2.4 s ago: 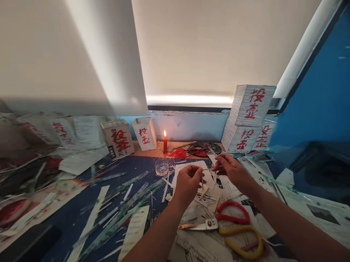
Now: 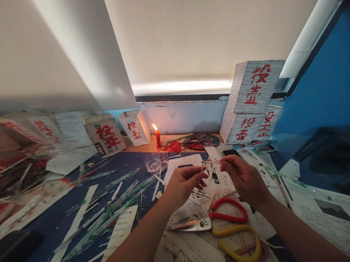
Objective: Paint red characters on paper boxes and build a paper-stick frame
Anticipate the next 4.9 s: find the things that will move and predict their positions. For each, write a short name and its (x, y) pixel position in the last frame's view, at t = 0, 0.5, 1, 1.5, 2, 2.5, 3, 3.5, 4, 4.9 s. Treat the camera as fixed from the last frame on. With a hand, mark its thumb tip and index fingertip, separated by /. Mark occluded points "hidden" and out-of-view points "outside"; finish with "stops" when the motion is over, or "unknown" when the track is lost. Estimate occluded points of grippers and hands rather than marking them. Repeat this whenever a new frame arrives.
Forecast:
rolled paper stick frame piece: (203, 167) (193, 163) (193, 164) (194, 164) (204, 170) (208, 172) (209, 174) (210, 174) (210, 175) (205, 165)
thin translucent glue stick: (214, 162) (234, 153) (245, 147) hidden hidden hidden hidden hidden hidden hidden
short rolled paper stick: hidden hidden hidden (222, 164) (215, 164) (214, 170) (214, 172) (214, 172) (214, 172) (210, 163)
left hand: (208, 174)/(209, 173) (199, 166)/(198, 166) (200, 167)/(198, 167) (200, 167)/(198, 169) (209, 175)/(209, 172) (212, 179)/(212, 176) (214, 181)/(212, 176) (215, 181)/(213, 176) (216, 181)/(215, 178) (210, 173)/(208, 171)
right hand: (224, 164)/(221, 165) (239, 149)/(239, 150) (248, 148)/(253, 150) (227, 166)/(230, 167) (223, 168)/(224, 162) (221, 171)/(218, 169) (221, 172)/(215, 170) (220, 174)/(215, 171) (220, 175)/(214, 173) (233, 166)/(244, 166)

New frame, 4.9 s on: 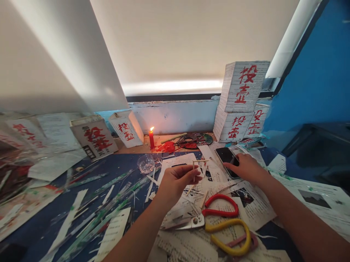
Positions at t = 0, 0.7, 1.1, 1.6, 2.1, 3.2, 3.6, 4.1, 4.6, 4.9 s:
rolled paper stick frame piece: (196, 163) (196, 163) (197, 163) (196, 162) (203, 169) (202, 173) (202, 172) (199, 166) (188, 159) (180, 153)
short rolled paper stick: (201, 161) (201, 161) (202, 160) (201, 160) (207, 169) (206, 172) (206, 172) (203, 166) (191, 157) (182, 151)
left hand: (200, 171)/(199, 169) (200, 171)/(199, 168) (200, 171)/(198, 168) (199, 170)/(198, 167) (204, 178)/(203, 173) (204, 177)/(205, 183) (204, 177)/(205, 183) (199, 172)/(200, 172) (190, 164)/(189, 163) (181, 159)/(180, 158)
right hand: (225, 163)/(236, 162) (230, 160)/(234, 160) (233, 165)/(234, 158) (239, 152)/(235, 151) (212, 173)/(207, 162) (210, 175)/(203, 174) (210, 175)/(204, 175) (210, 177)/(205, 164) (224, 158)/(221, 156) (218, 165)/(215, 162)

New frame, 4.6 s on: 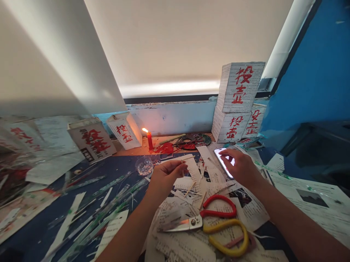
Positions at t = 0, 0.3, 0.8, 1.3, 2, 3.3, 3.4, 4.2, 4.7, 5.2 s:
rolled paper stick frame piece: (185, 161) (177, 154) (181, 156) (184, 158) (183, 157) (183, 157) (182, 157) (181, 159) (171, 156) (164, 152)
short rolled paper stick: (188, 159) (180, 152) (185, 154) (187, 155) (187, 156) (186, 155) (185, 155) (184, 158) (175, 153) (167, 150)
thin white paper stick: hidden (212, 162) (213, 161) (212, 161) (211, 159) (208, 156) (209, 151) (219, 120) (162, 128) (149, 131)
left hand: (187, 165)/(186, 164) (178, 161)/(177, 159) (181, 161)/(180, 161) (184, 163)/(183, 162) (184, 164)/(184, 163) (184, 164)/(183, 163) (183, 163)/(183, 162) (181, 166)/(181, 164) (169, 160)/(170, 159) (161, 157)/(163, 155)
right hand: (222, 159)/(218, 156) (216, 165)/(213, 163) (218, 164)/(215, 162) (214, 164)/(212, 161) (214, 159)/(211, 158) (210, 155)/(207, 155) (212, 152)/(210, 152) (222, 130)/(220, 130) (166, 129)/(167, 133) (152, 136)/(154, 133)

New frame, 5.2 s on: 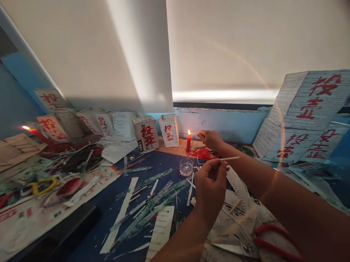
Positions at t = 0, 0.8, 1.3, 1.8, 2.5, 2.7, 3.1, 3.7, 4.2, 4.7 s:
rolled paper stick frame piece: (227, 159) (227, 159) (228, 159) (228, 159) (229, 159) (228, 159) (225, 156) (240, 168) (246, 171) (246, 172)
short rolled paper stick: (232, 159) (231, 159) (232, 158) (233, 158) (233, 158) (232, 158) (229, 154) (243, 166) (249, 170) (250, 170)
thin white paper stick: (195, 134) (194, 134) (194, 134) (193, 135) (193, 136) (193, 136) (220, 136) (262, 184) (262, 177) (261, 178)
left hand: (226, 164)/(225, 162) (227, 164)/(225, 163) (226, 165)/(226, 164) (227, 165)/(226, 164) (227, 165)/(226, 164) (227, 165)/(226, 164) (227, 163)/(224, 161) (247, 175)/(242, 176) (249, 177)/(245, 178) (249, 178)/(246, 179)

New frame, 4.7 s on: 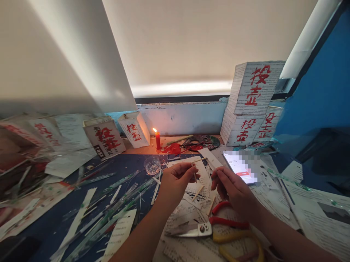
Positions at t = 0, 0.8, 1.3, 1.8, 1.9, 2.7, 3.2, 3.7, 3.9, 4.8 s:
rolled paper stick frame piece: (197, 162) (198, 162) (198, 162) (198, 162) (198, 162) (173, 147) (183, 154) (190, 158) (200, 163) (203, 164)
short rolled paper stick: (200, 160) (201, 160) (201, 160) (201, 160) (201, 160) (175, 145) (186, 152) (194, 156) (203, 162) (206, 163)
thin white paper stick: (211, 165) (211, 165) (211, 165) (211, 165) (211, 164) (220, 171) (203, 178) (205, 174) (212, 168) (211, 169)
left hand: (197, 168)/(197, 169) (198, 169)/(198, 169) (198, 168)/(197, 168) (198, 168)/(197, 169) (198, 168)/(197, 169) (176, 154)/(174, 154) (186, 161)/(183, 160) (192, 164)/(191, 164) (198, 168)/(198, 169) (202, 172)/(200, 172)
right hand: (218, 170)/(213, 178) (218, 171)/(213, 179) (218, 171)/(213, 179) (218, 171)/(213, 179) (218, 171)/(213, 178) (223, 170)/(223, 172) (211, 183)/(203, 179) (209, 180)/(207, 180) (216, 173)/(215, 171) (214, 175)/(213, 173)

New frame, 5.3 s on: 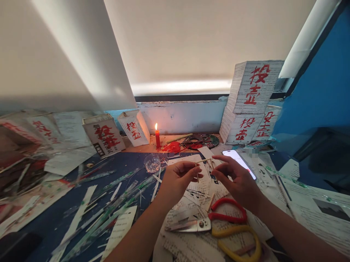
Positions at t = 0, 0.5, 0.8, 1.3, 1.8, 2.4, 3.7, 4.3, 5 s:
rolled paper stick frame piece: (203, 161) (202, 162) (202, 162) (203, 163) (203, 163) (202, 166) (202, 171) stops
short rolled paper stick: (207, 159) (205, 161) (205, 161) (205, 162) (206, 162) (205, 165) (206, 169) stops
thin white paper stick: (211, 167) (210, 168) (209, 168) (209, 168) (210, 169) (209, 172) (207, 176) stops
right hand: (215, 172)/(213, 159) (214, 173)/(210, 158) (214, 174)/(212, 157) (214, 174)/(212, 161) (214, 174)/(212, 161) (212, 176)/(209, 165) (208, 179)/(205, 175) stops

